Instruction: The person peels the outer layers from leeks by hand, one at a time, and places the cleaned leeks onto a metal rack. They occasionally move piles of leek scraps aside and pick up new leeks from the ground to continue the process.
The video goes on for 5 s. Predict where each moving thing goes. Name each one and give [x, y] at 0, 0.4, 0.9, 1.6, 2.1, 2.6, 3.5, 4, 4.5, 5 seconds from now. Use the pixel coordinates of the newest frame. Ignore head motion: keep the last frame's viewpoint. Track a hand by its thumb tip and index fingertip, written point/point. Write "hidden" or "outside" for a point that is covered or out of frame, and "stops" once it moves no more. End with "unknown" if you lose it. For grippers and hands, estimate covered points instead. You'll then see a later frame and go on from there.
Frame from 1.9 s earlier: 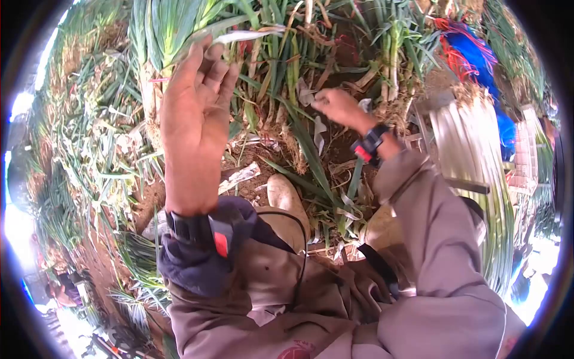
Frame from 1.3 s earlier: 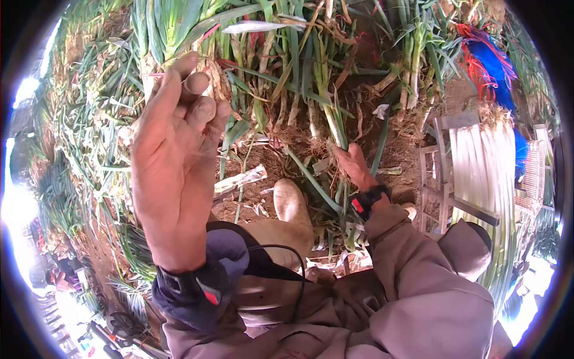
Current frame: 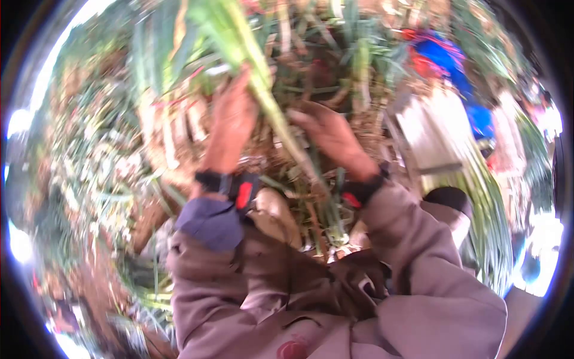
slender leek with green leaves: [262, 90] [251, 89] [236, 82] [276, 93] [272, 100] [225, 88] [254, 85] [260, 88] [246, 94] [221, 80]
left hand: [247, 65]/[252, 63] [244, 64]/[254, 63] [245, 84]/[247, 64] [258, 64]/[263, 62] [266, 73]/[263, 66] [219, 66]/[213, 60] [256, 64]/[244, 57] [256, 63]/[247, 57] [232, 67]/[235, 64] [189, 58]/[218, 45]
right hand: [295, 124]/[295, 109] [290, 99]/[293, 99] [331, 168]/[332, 162] [276, 90]/[280, 81] [276, 101]/[278, 91] [323, 147]/[324, 148] [292, 127]/[294, 116] [279, 100]/[281, 99] [271, 113]/[273, 109] [312, 132]/[305, 127]

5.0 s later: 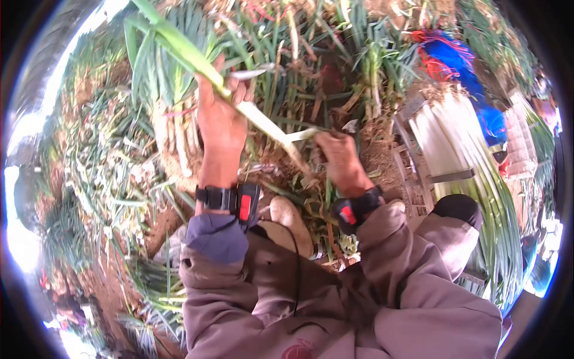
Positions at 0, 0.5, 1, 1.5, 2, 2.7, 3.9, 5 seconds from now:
slender leek with green leaves: [229, 94] [224, 103] [232, 114] [244, 116] [221, 124] [220, 125] [260, 87] [538, 90]
left hand: [195, 75]/[224, 60] [194, 70]/[217, 63] [201, 77]/[216, 77] [200, 79]/[231, 64] [166, 79]/[203, 63] [161, 97]/[177, 91] [211, 92]/[214, 85] [282, 92]/[288, 92]
right hand: [322, 143]/[314, 138] [305, 139]/[305, 131] [280, 142]/[278, 136] [279, 134]/[281, 136] [322, 195]/[334, 194] [320, 181]/[313, 187] [352, 188]/[347, 178] [533, 88]/[527, 90]

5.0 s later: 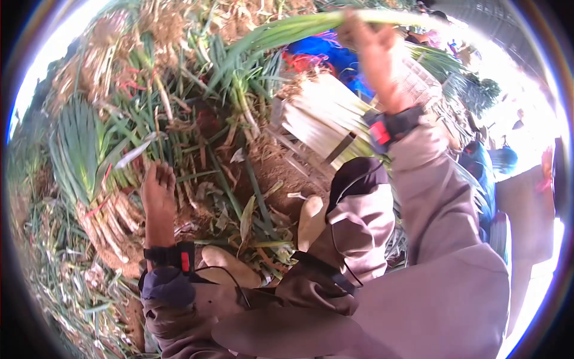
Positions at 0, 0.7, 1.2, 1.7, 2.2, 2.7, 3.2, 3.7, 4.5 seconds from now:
slender leek with green leaves: [345, 18] [382, 125] [358, 139] [359, 142] [353, 146] [355, 140] [361, 141] [363, 146] [363, 146]
left hand: [150, 163]/[156, 159] [241, 137]/[242, 138] [309, 108]/[308, 115] [317, 102]/[309, 107] [315, 105]/[311, 111] [313, 105]/[307, 112] [314, 99]/[305, 99] [323, 88]/[319, 87] [350, 99]/[348, 97]
right hand: [346, 21]/[346, 28] [403, 129]/[406, 125] [370, 146]/[374, 139] [379, 149]/[386, 146] [378, 159]/[380, 153] [379, 151]/[384, 147] [383, 152]/[387, 143] [414, 122]/[417, 117] [401, 125]/[401, 121]

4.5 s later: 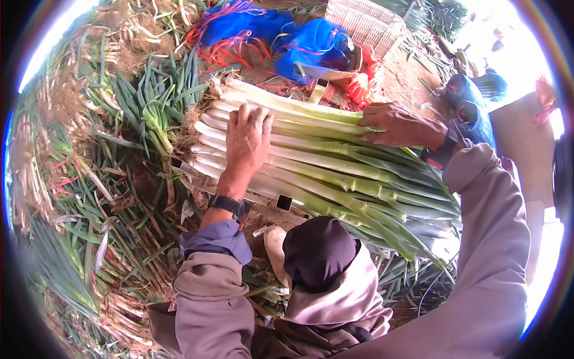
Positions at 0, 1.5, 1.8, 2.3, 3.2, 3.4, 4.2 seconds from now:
left hand: [271, 119]/[267, 116] [268, 102]/[264, 98] [269, 103]/[266, 98] [268, 104]/[265, 98] [268, 104]/[265, 98] [268, 105]/[265, 101] [121, 228]/[126, 215]
right hand: [368, 137]/[367, 125] [341, 126]/[341, 117] [402, 148]/[404, 126] [411, 167]/[414, 141] [410, 181]/[415, 131] [351, 215]/[349, 163] [371, 202]/[353, 143]

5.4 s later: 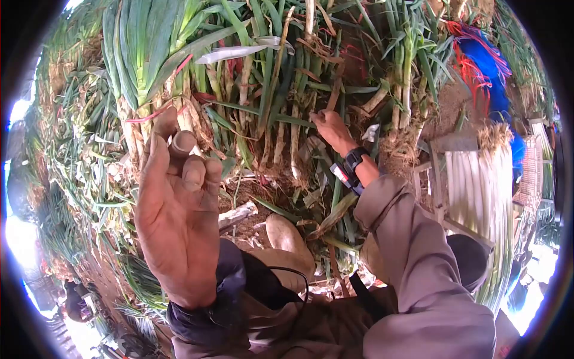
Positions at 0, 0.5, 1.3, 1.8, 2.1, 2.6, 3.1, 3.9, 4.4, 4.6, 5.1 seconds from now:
thick leek with green leaves: [310, 13] [310, 13] outside [163, 37] [257, 165] [357, 312] outside outside [345, 351] [277, 336] outside
left hand: [159, 154]/[173, 113] [179, 101]/[203, 86] [218, 79]/[249, 67] [317, 272]/[355, 231] [280, 307]/[310, 275] [260, 132]/[276, 132] [224, 120]/[241, 103] [236, 172]/[252, 139] [197, 189]/[243, 136] [147, 188]/[192, 141] [195, 191]/[199, 140]
right hand: [309, 114]/[318, 122] [306, 47]/[318, 43] outside [302, 81]/[288, 92] [312, 218]/[301, 213] [338, 348]/[339, 327] [342, 286]/[350, 269] [312, 257]/[311, 227] [314, 214]/[314, 199] [327, 224]/[338, 209] [315, 268]/[334, 229]

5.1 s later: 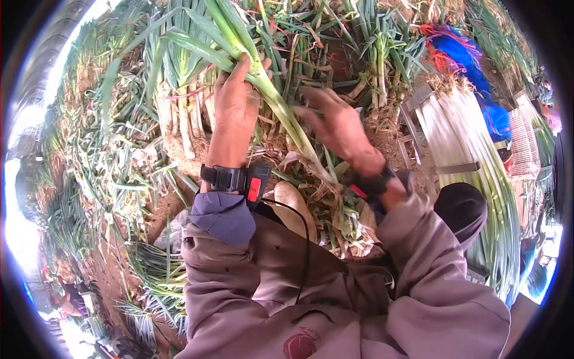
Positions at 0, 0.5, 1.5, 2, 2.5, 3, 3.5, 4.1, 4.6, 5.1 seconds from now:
thick leek with green leaves: [265, 85] [277, 91] [252, 74] [259, 64] [262, 90] [251, 91] [273, 96] [262, 85] [203, 100] [213, 110]
left hand: [246, 55]/[246, 50] [250, 60]/[260, 57] [232, 61]/[244, 54] [228, 54]/[243, 52] [245, 61]/[236, 59] [221, 68]/[229, 68] [244, 61]/[260, 57] [245, 54]/[242, 49] [173, 68]/[172, 67] [169, 86]/[171, 77]
right hand: [301, 115]/[309, 92] [292, 88]/[294, 86] [292, 127]/[294, 110] [306, 96]/[298, 94] [270, 115]/[279, 97] [282, 115]/[285, 108] [266, 84]/[270, 74] [275, 80]/[288, 77] [353, 192]/[356, 181] [303, 177]/[300, 162]

